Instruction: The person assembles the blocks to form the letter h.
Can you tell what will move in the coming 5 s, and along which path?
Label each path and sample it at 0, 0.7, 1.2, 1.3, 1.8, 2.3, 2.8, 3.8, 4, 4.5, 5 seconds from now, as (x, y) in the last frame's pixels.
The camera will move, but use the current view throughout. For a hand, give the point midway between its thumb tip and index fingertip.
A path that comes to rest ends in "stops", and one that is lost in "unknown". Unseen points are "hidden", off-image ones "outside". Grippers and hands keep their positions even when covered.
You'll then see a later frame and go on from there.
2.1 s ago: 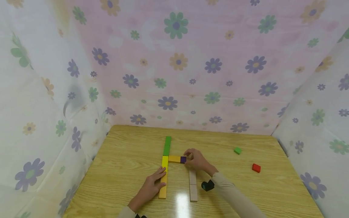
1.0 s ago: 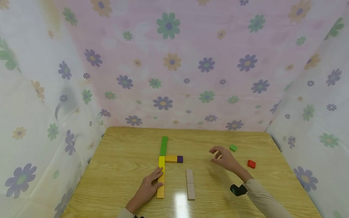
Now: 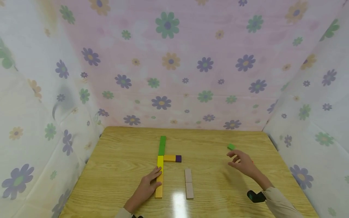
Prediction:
small red block: (249, 162) (249, 162) (249, 162) (249, 162) (249, 163) (247, 164) (243, 162) (225, 157) (221, 157) (213, 156) (207, 156)
right hand: (231, 160) (245, 161) (253, 163) (253, 163) (251, 164) (249, 165) (245, 164) (228, 159) (223, 159) (216, 158) (210, 158)

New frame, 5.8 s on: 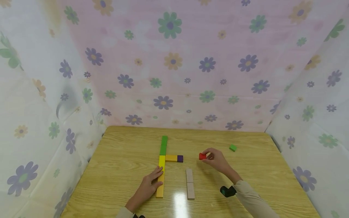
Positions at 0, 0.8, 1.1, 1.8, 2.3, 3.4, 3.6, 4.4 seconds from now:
small red block: (202, 156) (195, 156) (193, 157) (187, 158) stops
right hand: (205, 158) (198, 159) (196, 159) (190, 160) (189, 160) (203, 153) (207, 152) (223, 147)

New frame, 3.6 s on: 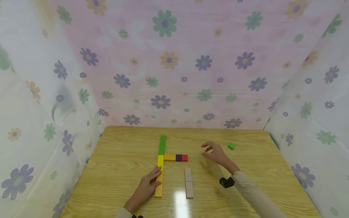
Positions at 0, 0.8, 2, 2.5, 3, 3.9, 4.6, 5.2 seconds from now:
small green block: (232, 146) (232, 146) (232, 146) (232, 145) (231, 146) (225, 148) (215, 150) (206, 152)
right hand: (205, 151) (221, 146) (233, 144) (236, 145) (235, 147) (230, 149) (220, 151) (210, 154)

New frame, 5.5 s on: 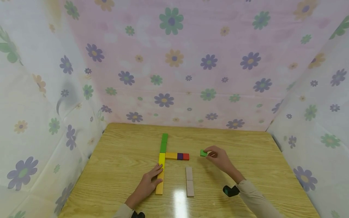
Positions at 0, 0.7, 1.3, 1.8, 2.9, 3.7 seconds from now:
small green block: (203, 153) (195, 158) (190, 162) (189, 163) stops
right hand: (208, 154) (199, 159) (194, 163) (193, 165) (191, 177) (189, 177)

